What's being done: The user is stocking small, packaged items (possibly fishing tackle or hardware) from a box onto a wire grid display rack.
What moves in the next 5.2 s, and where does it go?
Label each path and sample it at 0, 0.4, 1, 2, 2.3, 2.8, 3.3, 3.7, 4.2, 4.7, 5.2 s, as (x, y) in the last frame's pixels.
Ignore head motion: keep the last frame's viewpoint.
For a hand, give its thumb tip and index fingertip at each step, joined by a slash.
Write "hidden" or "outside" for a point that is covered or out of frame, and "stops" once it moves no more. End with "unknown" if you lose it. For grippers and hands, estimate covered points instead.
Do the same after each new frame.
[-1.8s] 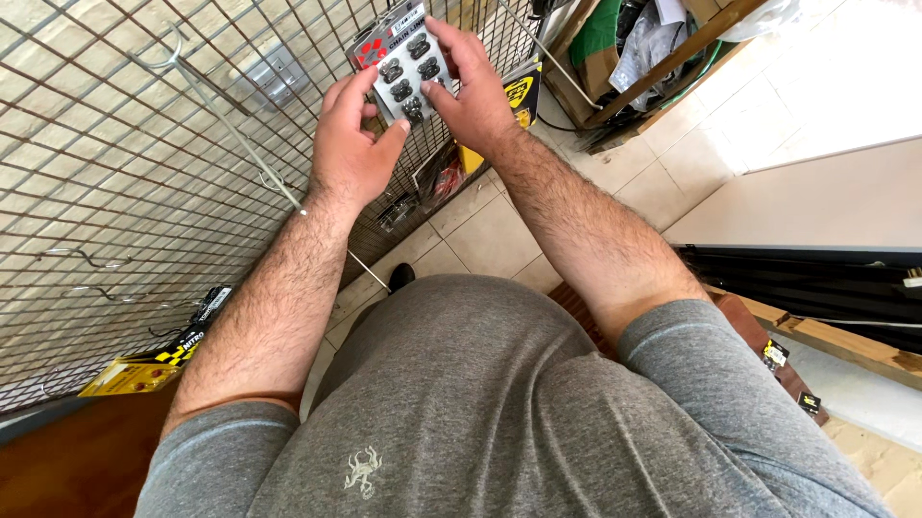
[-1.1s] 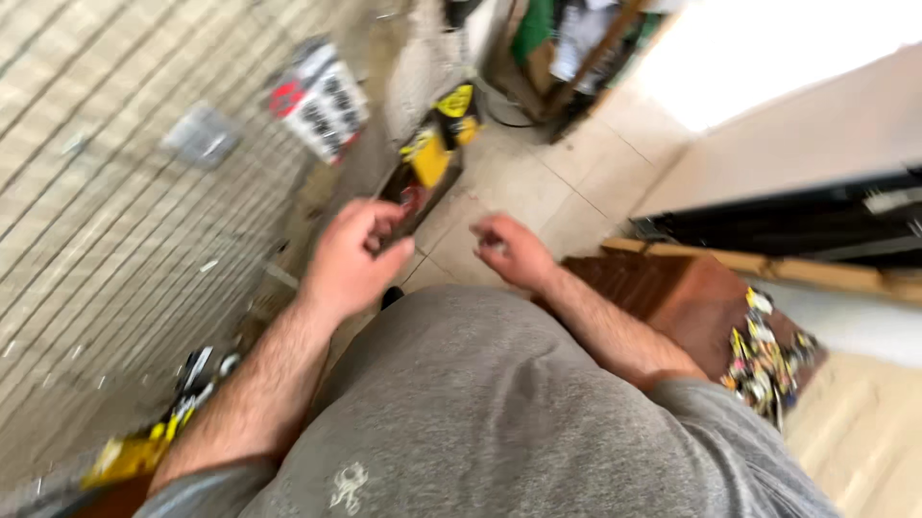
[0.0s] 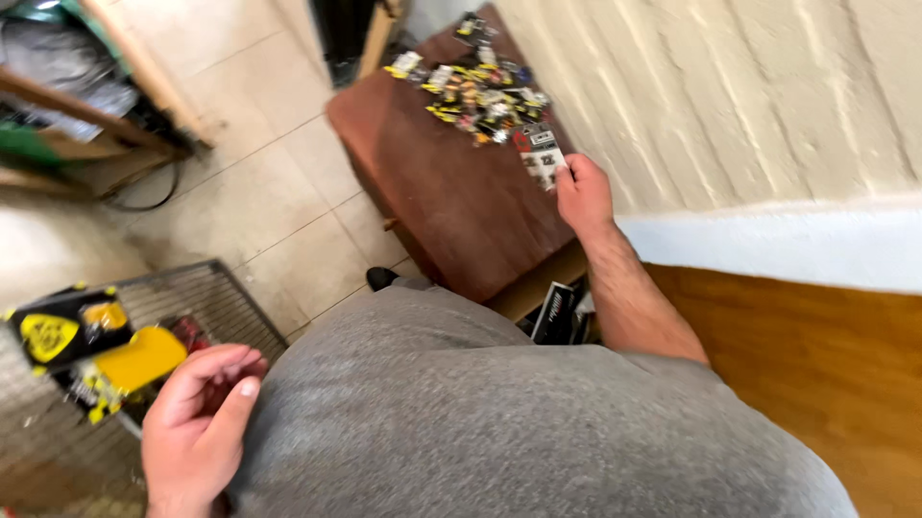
blister card of four chain links: (540, 155) (228, 322) outside outside stops
small black and yellow packet of silver parts: (405, 66) (405, 66) (405, 66) (405, 66) (405, 66) (405, 66) (399, 60) (409, 96) (290, 204) (144, 330) (33, 347)
left hand: (251, 380)/(245, 355) (163, 427)/(129, 394) outside outside outside (211, 369)/(204, 341) (272, 284)/(273, 263) (224, 296)/(225, 276) (182, 339)/(171, 306) (8, 417)/(2, 409) outside
right hand: (561, 167)/(556, 177) (244, 312)/(240, 318) outside outside (213, 372)/(208, 367) (456, 219)/(455, 215) (412, 94)/(406, 52) (417, 103)/(415, 87) (276, 227)/(268, 173) (95, 392)/(33, 347) outside

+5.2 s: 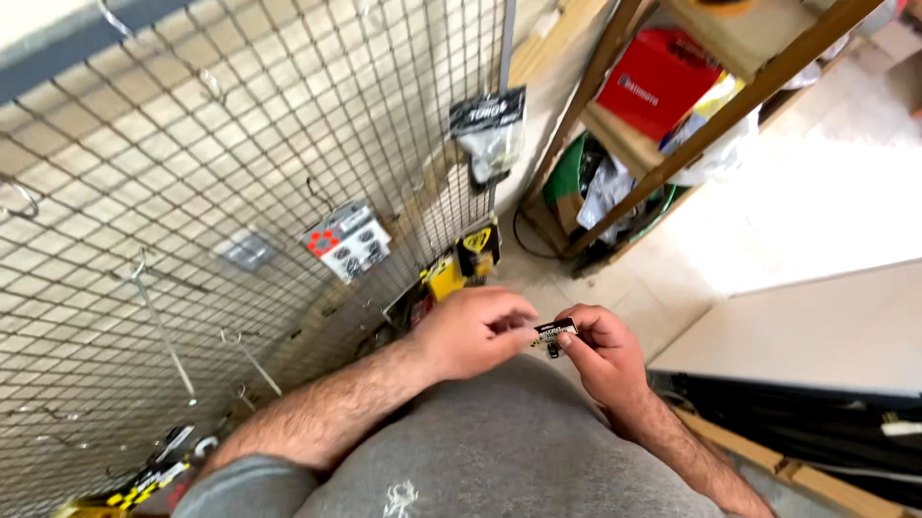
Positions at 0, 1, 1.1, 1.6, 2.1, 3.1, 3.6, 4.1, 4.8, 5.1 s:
small black and yellow packet of silver parts: (553, 335) outside outside outside outside hidden hidden hidden outside outside
small black and yellow packet of amber parts: hidden hidden hidden hidden hidden hidden outside outside (675, 287) (604, 135)
left hand: (532, 333)/(537, 315) (489, 42)/outside (482, 41)/outside (475, 45)/outside (468, 72)/outside (654, 402)/(666, 390) (691, 410)/(711, 408) (676, 393)/(693, 385) (666, 280)/(659, 277) (514, 77)/(515, 19)
right hand: (560, 338)/(563, 331) outside outside outside outside outside outside outside (667, 308)/(691, 299) (620, 151)/(618, 128)

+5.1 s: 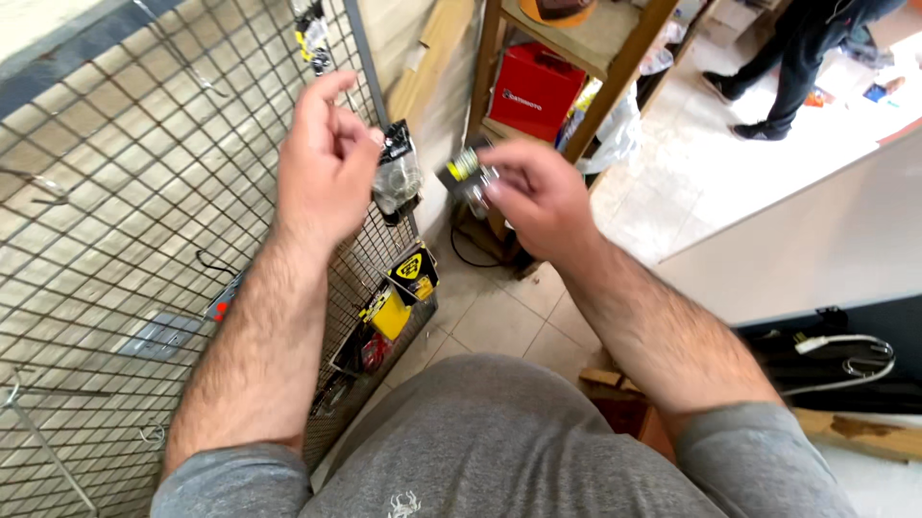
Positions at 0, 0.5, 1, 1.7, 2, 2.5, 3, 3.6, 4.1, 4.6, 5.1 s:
small black and yellow packet of amber parts: (468, 170) (324, 33) (332, 44) hidden hidden hidden hidden hidden hidden (314, 15) (314, 15)
small black and yellow packet of amber parts: hidden hidden hidden hidden hidden hidden outside outside (711, 395) (581, 260) (368, 47)
left hand: (370, 133)/(357, 80) (351, 115)/(322, 46) (353, 121)/(326, 50) (528, 294)/(539, 275) (597, 373)/(615, 362) (661, 447)/(677, 447) (647, 430)/(664, 429) (652, 422)/(664, 416) (701, 388)/(695, 384) (559, 268)/(558, 247) (367, 89)/(337, 24)
right hand: (486, 181)/(479, 161) (344, 45)/(325, 0) (354, 54)/(336, 21) (562, 339)/(563, 334) (670, 505)/(670, 499) outside outside outside (683, 403)/(717, 380) (588, 272)/(592, 262) (390, 36)/outside

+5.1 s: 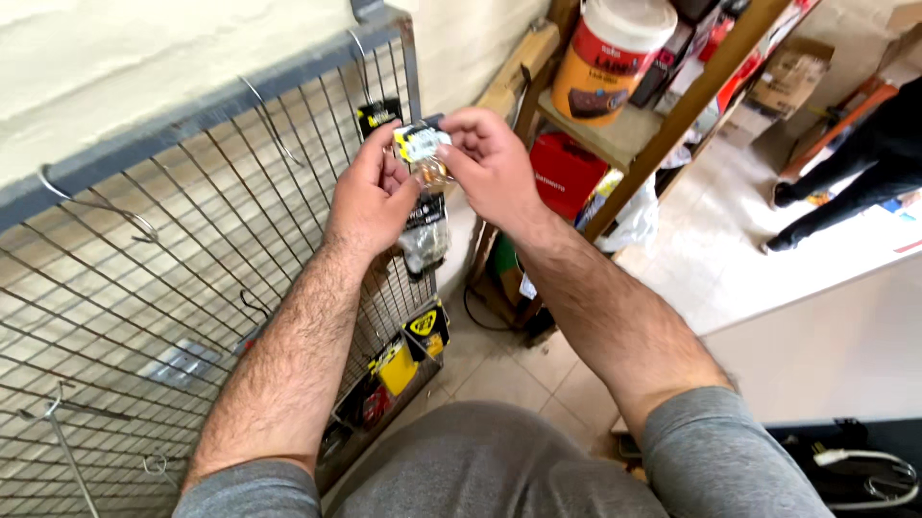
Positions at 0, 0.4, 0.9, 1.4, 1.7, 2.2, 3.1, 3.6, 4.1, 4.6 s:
small black and yellow packet of amber parts: (422, 150) (385, 120) (375, 125) (388, 119) stops
small black and yellow packet of amber parts: outside outside outside outside outside outside outside outside (772, 502) (605, 352)
left hand: (415, 180)/(398, 126) (411, 190)/(390, 139) (410, 192)/(397, 163) (406, 213)/(385, 177) (477, 311)/(480, 278) (632, 453)/(651, 443) outside outside (705, 488)/(709, 487) (583, 342)/(590, 341)
right hand: (442, 143)/(445, 116) (409, 119)/(394, 86) (405, 123)/(384, 92) (411, 138)/(418, 91) (505, 318)/(505, 296) outside outside outside (733, 508)/outside (599, 364)/(600, 365)

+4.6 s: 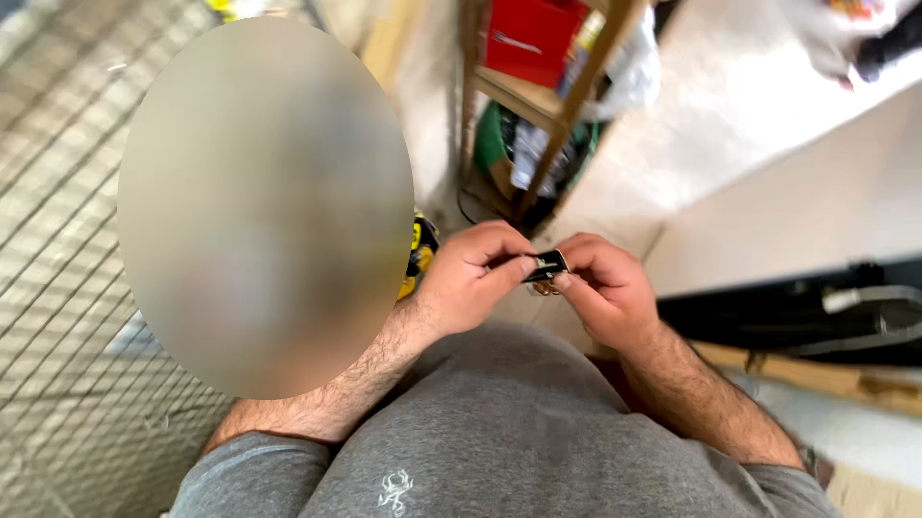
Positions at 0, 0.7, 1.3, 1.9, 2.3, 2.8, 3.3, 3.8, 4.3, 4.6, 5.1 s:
small black and yellow packet of amber parts: (543, 270) outside outside outside outside outside (222, 6) (251, 10) hidden hidden hidden
left hand: (532, 255)/(538, 253) (302, 95)/outside (287, 78)/outside (281, 70)/outside (282, 74)/outside (282, 78)/outside (280, 102)/(182, 5) (472, 255)/(475, 213) (635, 377)/(653, 368) (692, 431)/(708, 429) (695, 449)/(710, 448)
right hand: (552, 277)/(553, 278) outside outside outside outside outside (280, 12)/(255, 3) (460, 258)/(467, 244) (679, 466)/(679, 462) outside outside

